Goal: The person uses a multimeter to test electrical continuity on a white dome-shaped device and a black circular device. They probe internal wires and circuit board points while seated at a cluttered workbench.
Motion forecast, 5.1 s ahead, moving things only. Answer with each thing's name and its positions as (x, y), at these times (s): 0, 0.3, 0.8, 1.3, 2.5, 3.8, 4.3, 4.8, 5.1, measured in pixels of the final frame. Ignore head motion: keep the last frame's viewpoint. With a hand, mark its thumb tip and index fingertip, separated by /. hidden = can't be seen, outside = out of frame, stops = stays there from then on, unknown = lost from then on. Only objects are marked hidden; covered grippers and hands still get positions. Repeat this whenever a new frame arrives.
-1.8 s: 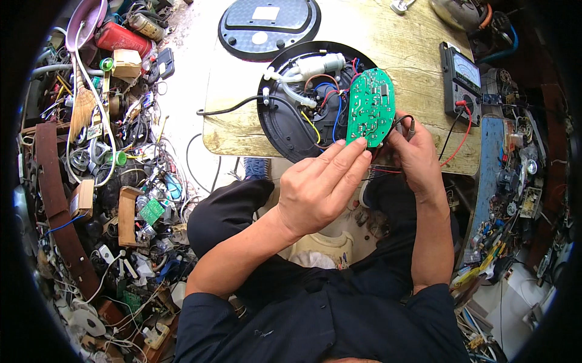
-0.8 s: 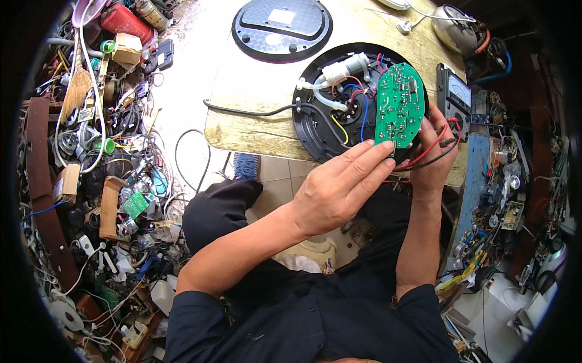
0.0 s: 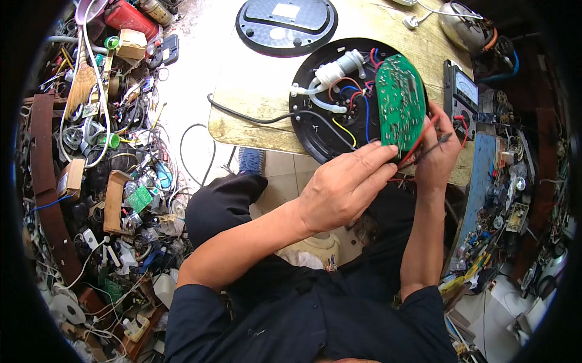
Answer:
black round appliance housing: (356, 103) (354, 108) (352, 102) (355, 108) (348, 113) (345, 116) (341, 94) (350, 93) (350, 93)
green and tan circuit board: (401, 102) (399, 104) (391, 110) (394, 114) (383, 105) (373, 138) (362, 119) (375, 119) (375, 119)
pair of gray multimeter probes with red and black leads: (436, 140) (435, 135) (429, 144) (428, 147) (424, 122) (417, 148) (434, 182) (435, 162) (442, 155)
left hand: (378, 181)/(390, 167) (380, 178)/(390, 163) (372, 137)/(370, 126) (292, 82)/(295, 69) (292, 83)/(287, 73) (290, 98)/(289, 95) (289, 59)/(284, 52) (316, 79)/(309, 69) (355, 151)/(346, 140)
right hand: (423, 117)/(424, 100) (418, 115)/(415, 101) (413, 124)/(418, 102) (416, 128)/(423, 104) (414, 111)/(404, 110) (395, 150)/(398, 146) (447, 178)/(433, 168) (414, 145)/(416, 144) (422, 137)/(422, 136)

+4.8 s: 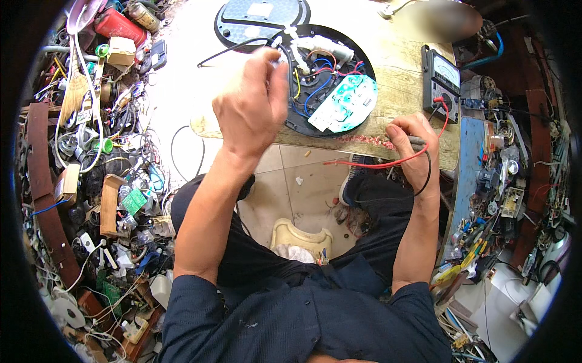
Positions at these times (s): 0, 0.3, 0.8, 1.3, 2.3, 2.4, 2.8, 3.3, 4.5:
black round appliance housing: (318, 80) (318, 80) (308, 82) stops
green and tan circuit board: (346, 103) (346, 103) (332, 112) stops
pair of gray multimeter probes with red and black leads: (414, 142) (422, 135) (435, 126) (444, 107) (408, 107) (408, 107) (410, 108) stops
left hand: (283, 68)/(275, 58) (329, 135)/(318, 124) (299, 141)/(287, 125) (296, 138)/(281, 118) (298, 136)/(286, 116) (297, 135)/(287, 116) (297, 135)/(286, 114) stops
right hand: (390, 127)/(393, 126) (398, 118)/(400, 118) (424, 114)/(428, 110) (449, 94)/(448, 74) (393, 93)/(401, 76) (394, 94)/(402, 76) (397, 94)/(404, 76) (398, 93)/(405, 76) (401, 101)/(404, 80)

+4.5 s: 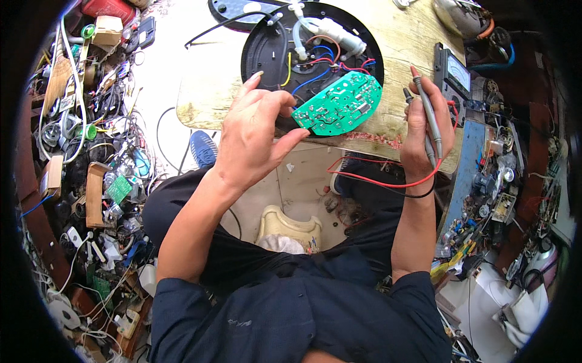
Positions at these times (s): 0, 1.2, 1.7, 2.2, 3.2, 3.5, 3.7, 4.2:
pair of gray multimeter probes with red and black leads: (425, 115) (430, 121) (429, 121) (431, 122) (368, 152) (364, 152) (365, 151) (383, 143)
right hand: (416, 103)/(423, 81) (421, 105)/(419, 88) (418, 107)/(417, 90) (422, 108)/(418, 90) (347, 140)/(347, 126) (342, 140)/(342, 125) (343, 139)/(343, 124) (369, 131)/(365, 116)

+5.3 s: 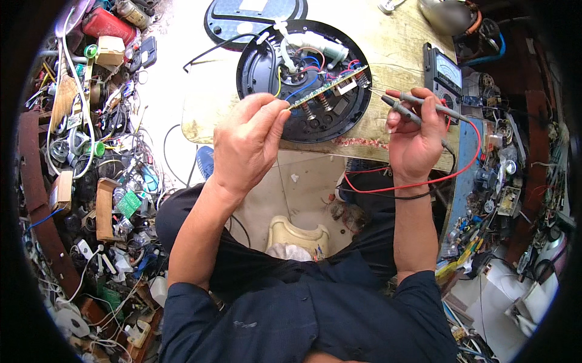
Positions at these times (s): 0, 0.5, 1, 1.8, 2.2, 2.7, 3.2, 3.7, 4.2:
green and tan circuit board: (327, 88) (303, 66) (298, 65) stops
pair of gray multimeter probes with red and black leads: (420, 111) (395, 112) (373, 122) (354, 122) (349, 124) (345, 122) stops
left hand: (285, 113)/(283, 105) (265, 86)/(272, 83) (260, 85)/(258, 78) (261, 87)/(260, 80) (262, 87)/(263, 80) (264, 88)/(266, 82) stops
right hand: (434, 100)/(414, 89) (399, 97)/(381, 89) (363, 107)/(351, 99) (333, 111)/(323, 98) (330, 116)/(320, 98) stops

